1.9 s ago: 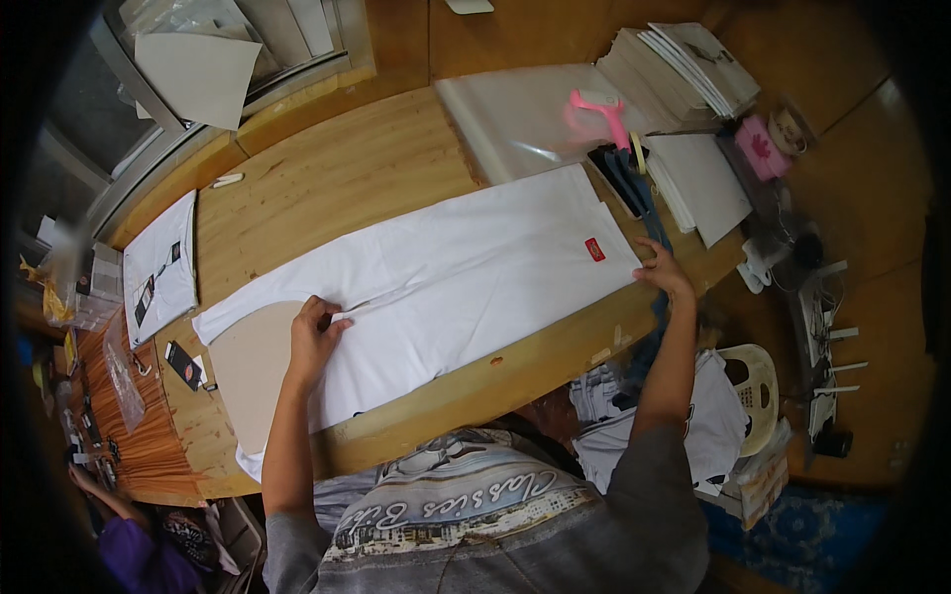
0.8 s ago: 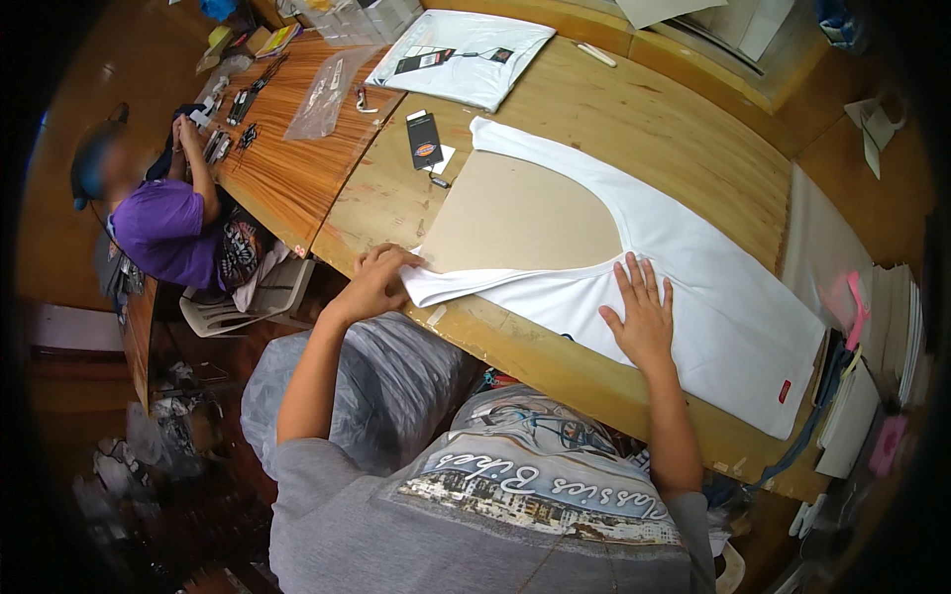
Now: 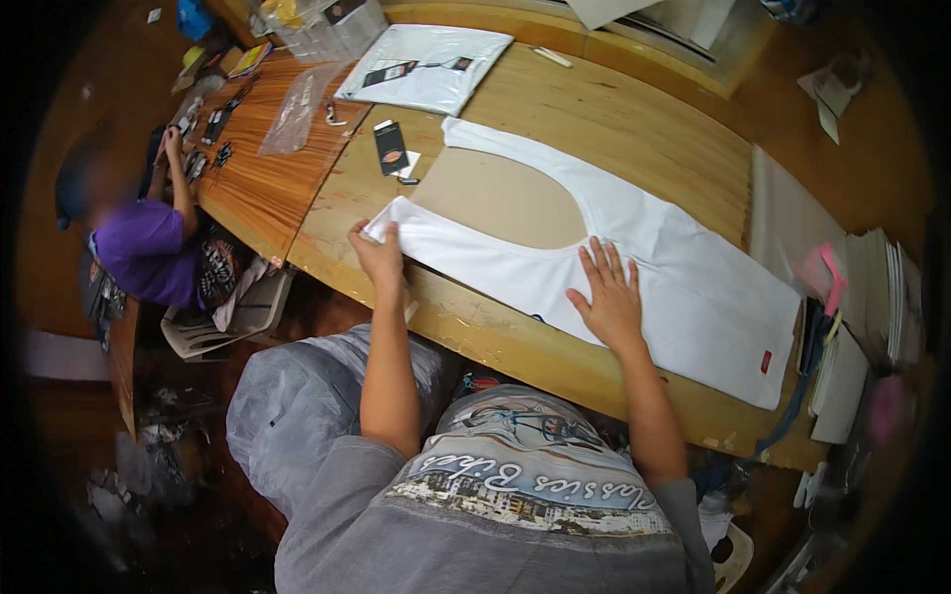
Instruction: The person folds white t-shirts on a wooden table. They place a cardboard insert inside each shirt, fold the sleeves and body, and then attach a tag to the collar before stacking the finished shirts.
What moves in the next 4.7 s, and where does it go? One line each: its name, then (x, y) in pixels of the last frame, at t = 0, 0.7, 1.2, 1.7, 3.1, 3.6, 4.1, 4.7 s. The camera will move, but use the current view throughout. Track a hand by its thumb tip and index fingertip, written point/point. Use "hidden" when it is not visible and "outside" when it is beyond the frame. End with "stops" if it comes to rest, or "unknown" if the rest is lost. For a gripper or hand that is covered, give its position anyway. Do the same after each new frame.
white Dickies sleeveless shirt: (624, 267) (609, 303) (620, 303) (609, 295) (598, 297) (604, 298) (604, 303) (557, 290)
left hand: (393, 224)/(367, 223) (486, 254)/(480, 226) (684, 364)/(698, 328) (715, 340)/(712, 274) (712, 425)/(728, 373) (689, 437)/(714, 414) (756, 426)/(763, 417) (455, 285)/(452, 286)
right hand: (571, 291)/(587, 250) (744, 396)/(760, 403) (744, 417)/(760, 413) (688, 418)/(697, 396) (737, 296)/(741, 288) (746, 302)/(753, 282) (779, 338)/(768, 334) (535, 175)/(543, 171)

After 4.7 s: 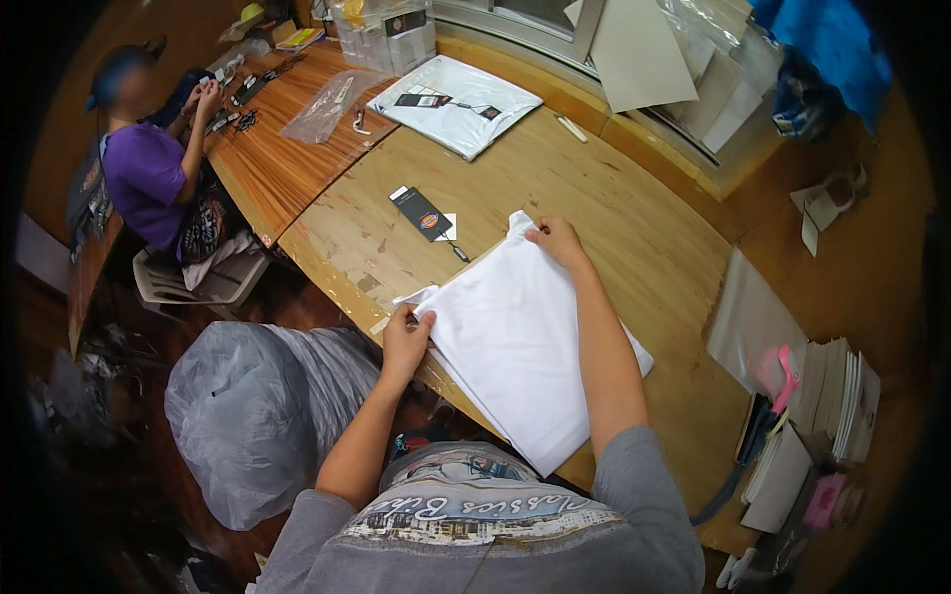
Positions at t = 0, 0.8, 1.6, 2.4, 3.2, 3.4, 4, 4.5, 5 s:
white Dickies sleeveless shirt: (520, 342) (520, 332) (560, 335) stops
bunch of black and white hang tags: (422, 214) (422, 214) (422, 214) (422, 214) (589, 317) (581, 317) (596, 310) (619, 350) (604, 327)
left hand: (429, 311)/(425, 311) (433, 281)/(417, 270) (430, 369)/(445, 365) (451, 369)/(452, 318) (570, 348)/(582, 292) (561, 340)/(565, 290) (561, 320)/(560, 303) (560, 338)/(553, 326) (559, 343)/(551, 335)
right hand: (529, 232)/(537, 230) (549, 217)/(560, 202) (617, 447)/(618, 436) (606, 414)/(644, 385) (786, 386)/(793, 380) (738, 337)/(742, 319) (592, 317)/(617, 296) (640, 340)/(642, 299) (622, 339)/(630, 301)

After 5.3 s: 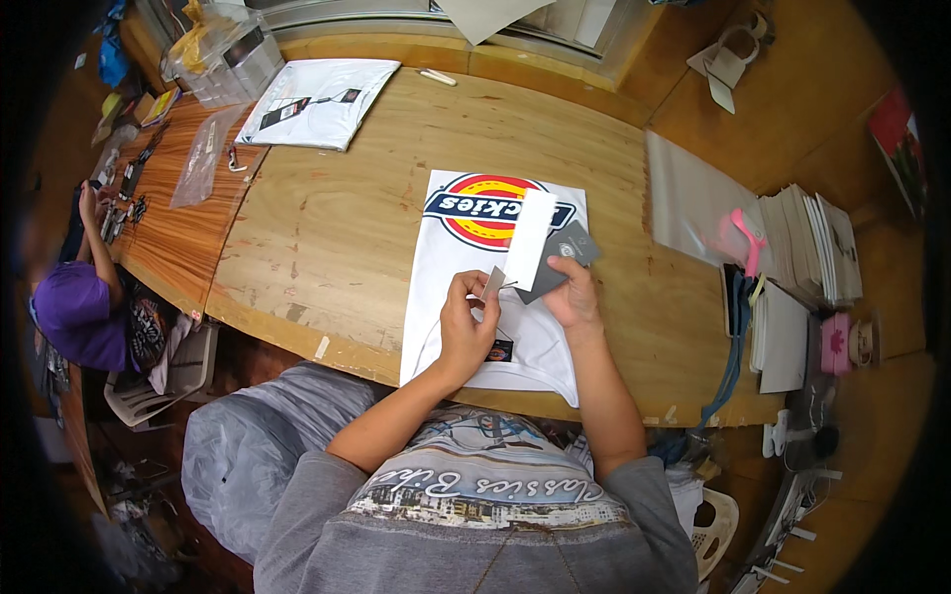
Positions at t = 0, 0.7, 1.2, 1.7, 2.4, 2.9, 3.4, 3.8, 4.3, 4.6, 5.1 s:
bunch of black and white hang tags: (541, 252) (527, 250) (511, 236) (468, 236) (551, 294) (594, 381) (596, 380) (559, 258) (512, 219) (503, 216) (509, 226)
pink lint roller: (746, 239) (746, 239) (746, 239) (738, 227) (693, 164) (577, 185) (459, 281) (684, 242) (690, 293) stops
left hand: (493, 291)/(482, 288) (495, 286)/(484, 291) (506, 269)/(487, 237) (477, 257)/(470, 245) (534, 315)/(543, 307) (567, 382)/(587, 365) (569, 382)/(586, 364) (551, 275)/(556, 265) (506, 236)/(509, 227) (480, 223)/(496, 234) (507, 239)/(491, 222)
right hand: (552, 251)/(542, 228) (527, 245)/(552, 217) (522, 226)/(524, 203) (744, 244)/(753, 236) (709, 193)/(710, 174) (594, 177)/(590, 174) (486, 233)/(483, 220) (713, 261)/(708, 235) (517, 245)/(520, 230) (505, 243)/(508, 223) (509, 245)/(504, 236)

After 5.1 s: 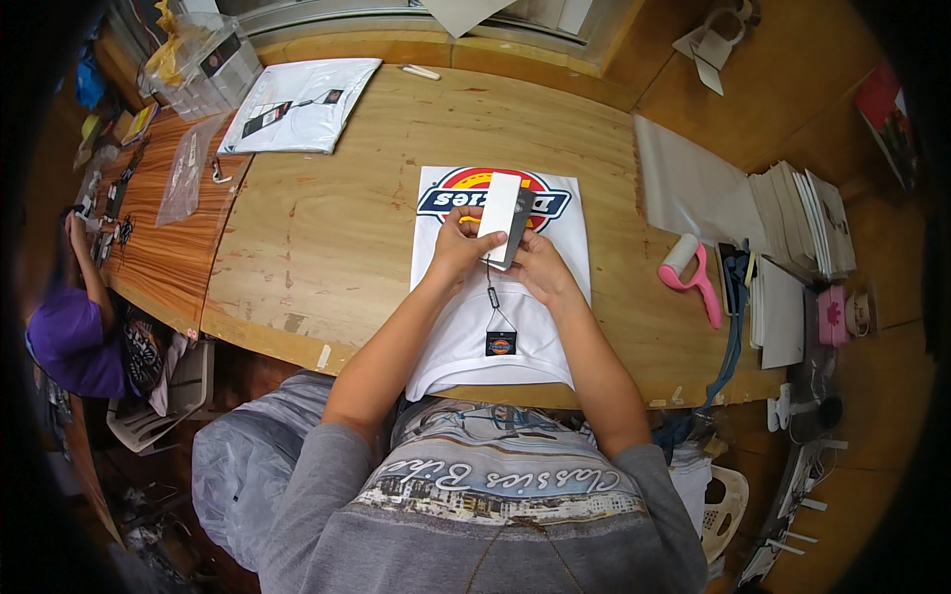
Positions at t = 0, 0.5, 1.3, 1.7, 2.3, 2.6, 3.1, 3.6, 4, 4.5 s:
white Dickies sleeveless shirt: (499, 279) (499, 279) (499, 279) (499, 279) (498, 278) (500, 267) (512, 264) (321, 75) (300, 104) (295, 106)
bunch of black and white hang tags: (505, 218) (498, 210) (488, 214) (509, 209) (275, 88) stops
left hand: (505, 232)/(487, 215) (505, 210)/(493, 219) (503, 225)/(472, 206) (522, 223)/(495, 214) (437, 382)/(402, 328) (453, 386)/(409, 330) (489, 383)/(479, 362) (375, 186)/(348, 178) (342, 136)/(325, 139) (320, 129)/(323, 135)
right hand: (507, 238)/(501, 229) (502, 239)/(502, 224) (519, 240)/(513, 227) (499, 246)/(499, 226) (529, 396)/(510, 371) (560, 383)/(544, 363) (557, 345)/(545, 332) (393, 100)/(407, 73) (412, 155)/(428, 121) (537, 240)/(549, 213)

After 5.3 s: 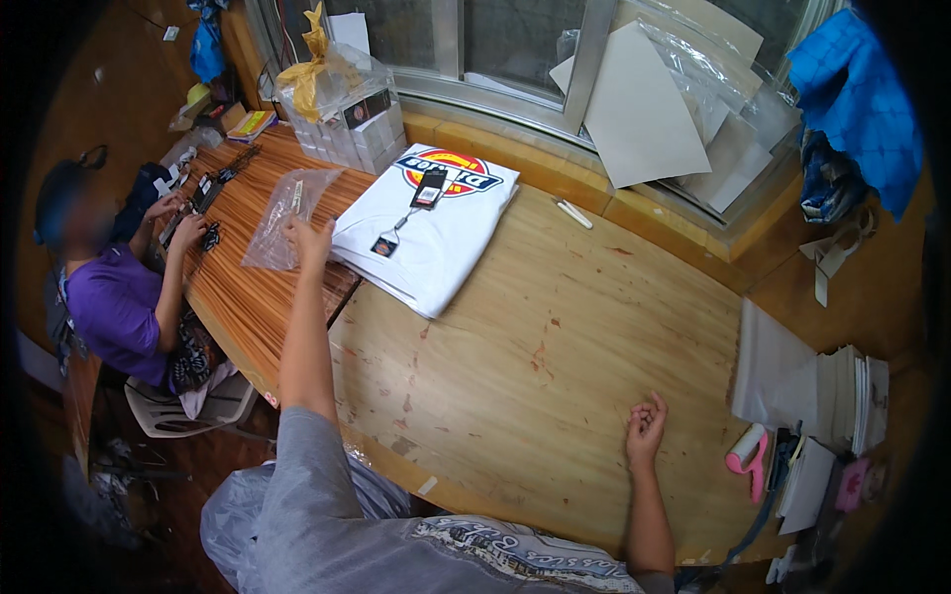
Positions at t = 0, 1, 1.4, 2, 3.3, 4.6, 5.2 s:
white Dickies sleeveless shirt: (423, 223) (429, 207) (429, 206) (429, 216) (420, 213) (448, 202) (448, 202)
pink lint roller: (749, 457) (749, 457) (749, 457) (749, 457) (749, 457) (795, 513) (790, 508)
left hand: (329, 230)/(295, 219) (458, 233)/(462, 222) (460, 245)/(471, 230) (350, 198)/(349, 191) (425, 257)/(414, 221) (594, 551)/(628, 535) outside
right hand: (638, 415)/(652, 392) (634, 414)/(647, 393) (635, 414)/(648, 394) (509, 246)/(510, 241) (479, 220)/(501, 201) (759, 555)/(776, 552) (559, 593)/outside

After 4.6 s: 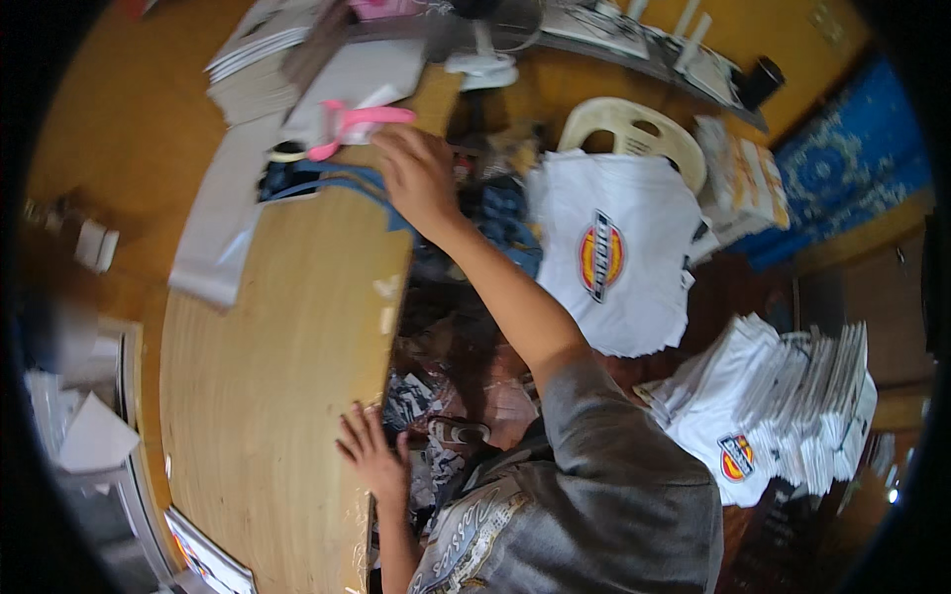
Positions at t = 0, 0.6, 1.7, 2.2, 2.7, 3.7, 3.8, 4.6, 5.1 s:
white Dickies sleeveless shirt: (612, 252) (605, 258) (728, 431) (646, 423) (718, 362) outside outside outside outside
left hand: (402, 434)/(369, 408) (540, 419)/(545, 393) (750, 347)/(745, 335) (686, 474)/(652, 435) (559, 281)/(538, 259) outside outside unknown
right hand: (406, 169)/(395, 143) (558, 343)/(563, 344) (799, 323)/(805, 305) (684, 414)/(687, 395) (844, 338)/(847, 323) (773, 149)/(778, 149) (755, 137)/(759, 140) outside (350, 45)/(330, 47)

